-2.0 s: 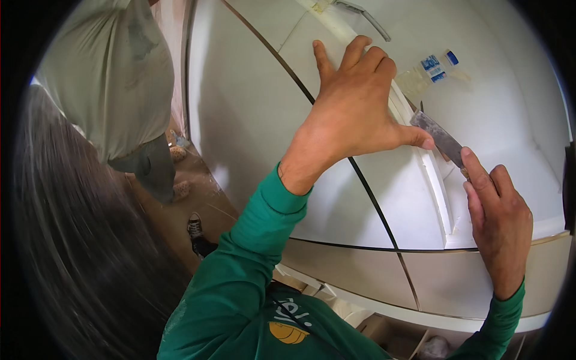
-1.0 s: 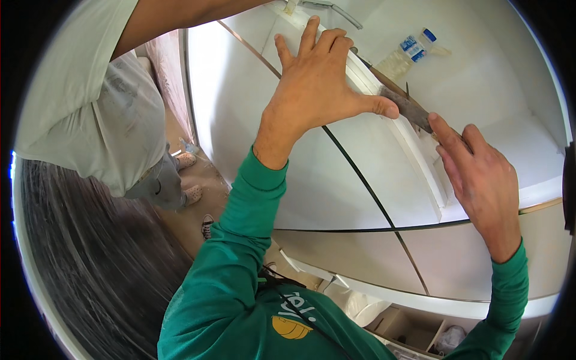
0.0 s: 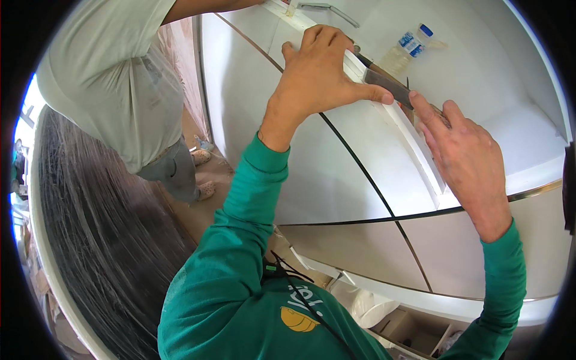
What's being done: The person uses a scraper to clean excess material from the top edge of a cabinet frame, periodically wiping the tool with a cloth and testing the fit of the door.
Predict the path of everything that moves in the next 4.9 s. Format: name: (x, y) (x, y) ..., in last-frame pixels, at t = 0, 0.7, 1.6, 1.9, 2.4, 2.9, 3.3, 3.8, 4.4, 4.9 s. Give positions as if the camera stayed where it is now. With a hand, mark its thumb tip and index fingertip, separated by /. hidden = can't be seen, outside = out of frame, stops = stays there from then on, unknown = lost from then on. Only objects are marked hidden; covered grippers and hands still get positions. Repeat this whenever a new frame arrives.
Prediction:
flat metal scraper with wooden handle: (400, 93) (397, 89) (446, 82) (413, 87) (410, 87) (409, 84) (396, 43) (411, 89) (385, 70) (380, 68)
left hand: (384, 109)/(344, 47) (383, 103)/(335, 27) (324, 42)/(323, 29) (375, 98)/(342, 46) (393, 113)/(346, 44) (389, 96)/(346, 31) (378, 87)/(325, 11) (390, 99)/(337, 25) (474, 111)/(443, 78) (464, 95)/(432, 94)
right hand: (429, 131)/(417, 96) (429, 127)/(415, 92) (473, 128)/(461, 88) (450, 127)/(430, 88) (446, 119)/(426, 84) (449, 119)/(420, 79) (438, 82)/(410, 40) (446, 124)/(428, 88) (465, 123)/(451, 99) (460, 119)/(456, 107)

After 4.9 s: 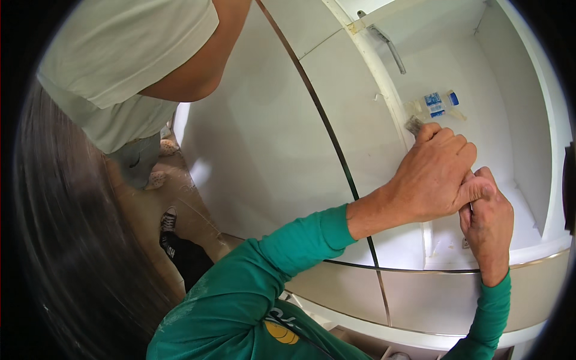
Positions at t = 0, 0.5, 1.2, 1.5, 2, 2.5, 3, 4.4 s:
flat metal scraper with wooden handle: (414, 126) (416, 132) (412, 127) (409, 126) (406, 120) (408, 119) (408, 121) (401, 105)
left hand: (490, 193)/(456, 173) (491, 202)/(457, 180) (488, 190)/(452, 176) (482, 180)/(452, 170) (481, 178)/(452, 170) (482, 178)/(455, 167) (478, 177)/(454, 169) (474, 152)/(453, 154)
right hand: (464, 195)/(467, 187) (464, 203)/(466, 192) (461, 195)/(462, 184) (454, 194)/(458, 183) (453, 189)/(459, 178) (458, 186)/(460, 173) (453, 191)/(459, 182) (446, 178)/(452, 166)

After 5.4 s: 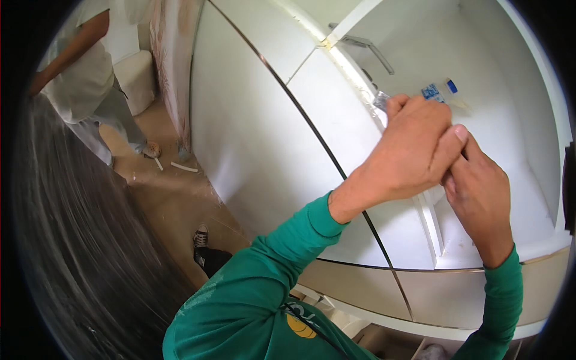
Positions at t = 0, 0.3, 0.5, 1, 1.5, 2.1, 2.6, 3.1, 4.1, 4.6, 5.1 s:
flat metal scraper with wooden handle: (382, 101) (383, 100) (381, 97) (358, 73) (383, 98) (370, 81) (380, 90) (364, 74) (458, 159) (460, 162) (449, 167)
left hand: (460, 133)/(441, 139) (458, 130)/(442, 139) (457, 125)/(439, 135) (433, 97)/(424, 108) (458, 126)/(440, 135) (448, 108)/(433, 118) (456, 120)/(439, 129) (434, 91)/(428, 95) (350, 79)/(367, 80) (337, 170)/(353, 105) (355, 238)/(361, 159)
right hand: (443, 166)/(448, 150) (441, 164)/(449, 154) (438, 156)/(447, 148) (430, 135)/(430, 127) (445, 161)/(448, 143) (441, 149)/(441, 131) (447, 154)/(448, 135) (436, 133)/(430, 114) (458, 180)/(458, 174) (455, 193)/(469, 181) (452, 214)/(459, 188)

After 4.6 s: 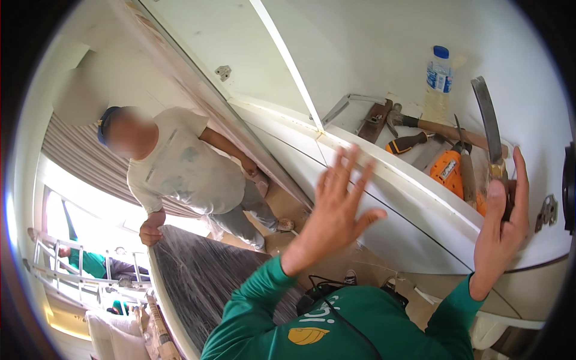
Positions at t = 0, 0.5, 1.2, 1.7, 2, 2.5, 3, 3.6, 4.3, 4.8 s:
flat metal scraper with wooden handle: (492, 139) (476, 161) (463, 156) (408, 126) (395, 142) (388, 137) (381, 137) (386, 145) (492, 119) (489, 133)
left hand: (386, 215)/(372, 159) (407, 266)/(401, 196) (351, 165)/(321, 136) (428, 214)/(431, 183) (358, 178)/(346, 161) (371, 150)/(329, 108) (360, 141)/(330, 110) (353, 138)/(332, 112) (370, 164)/(356, 134) (376, 150)/(352, 133)
right hand: (498, 180)/(513, 150) (491, 214)/(504, 169) (476, 205)/(486, 164) (446, 163)/(434, 127) (428, 173)/(412, 138) (413, 163)/(403, 134) (409, 168)/(394, 136) (410, 177)/(397, 143) (496, 156)/(503, 128) (497, 168)/(501, 147)

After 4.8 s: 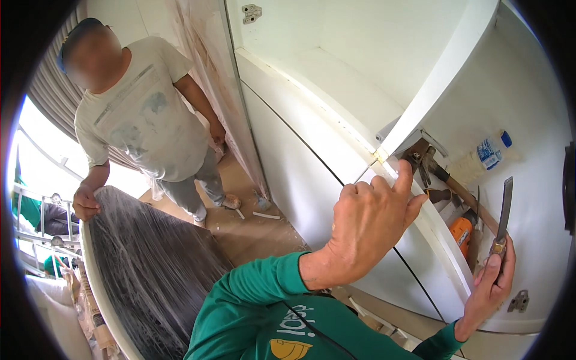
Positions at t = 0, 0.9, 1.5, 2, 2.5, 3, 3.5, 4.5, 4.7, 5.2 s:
flat metal scraper with wooden handle: (503, 223) (508, 292) (491, 295) (480, 236) (425, 197) (416, 194) stops
left hand: (414, 197)/(397, 166) (386, 150)/(394, 145) (385, 140)/(383, 135) (362, 213)/(389, 174) (375, 186)/(363, 136) (376, 184)/(364, 140) (374, 183)/(366, 142) (373, 181)/(369, 143) (372, 180)/(370, 143) (376, 183)/(371, 143)
right hand: (499, 255)/(505, 237) (487, 315)/(494, 294) (481, 320)/(496, 302) (482, 268)/(492, 241) (443, 226)/(443, 204) (434, 222)/(431, 200) (434, 219)/(433, 197) stops

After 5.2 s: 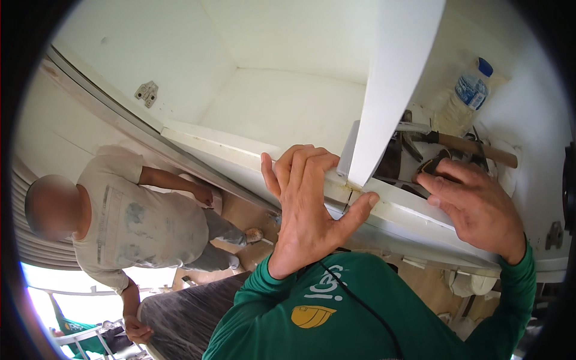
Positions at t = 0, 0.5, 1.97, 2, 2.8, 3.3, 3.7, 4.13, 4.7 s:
flat metal scraper with wooden handle: (408, 184) (456, 170) (401, 186) (398, 186) (402, 185) (395, 185) (388, 187) (386, 198) (452, 231)
left hand: (364, 198)/(338, 162) (339, 191)/(324, 157) (371, 197)/(366, 179) (373, 197)/(367, 179) (392, 183)/(375, 164) (389, 192)/(369, 171) (394, 189)/(373, 171) (388, 176)/(379, 158) (362, 170)/(369, 160)
right hand: (437, 200)/(424, 180) (472, 197)/(465, 162) (443, 220)/(417, 189) (442, 220)/(416, 189) (445, 224)/(417, 187) (436, 219)/(409, 183) (420, 227)/(407, 189) (411, 230)/(408, 201) (466, 255)/(470, 234)

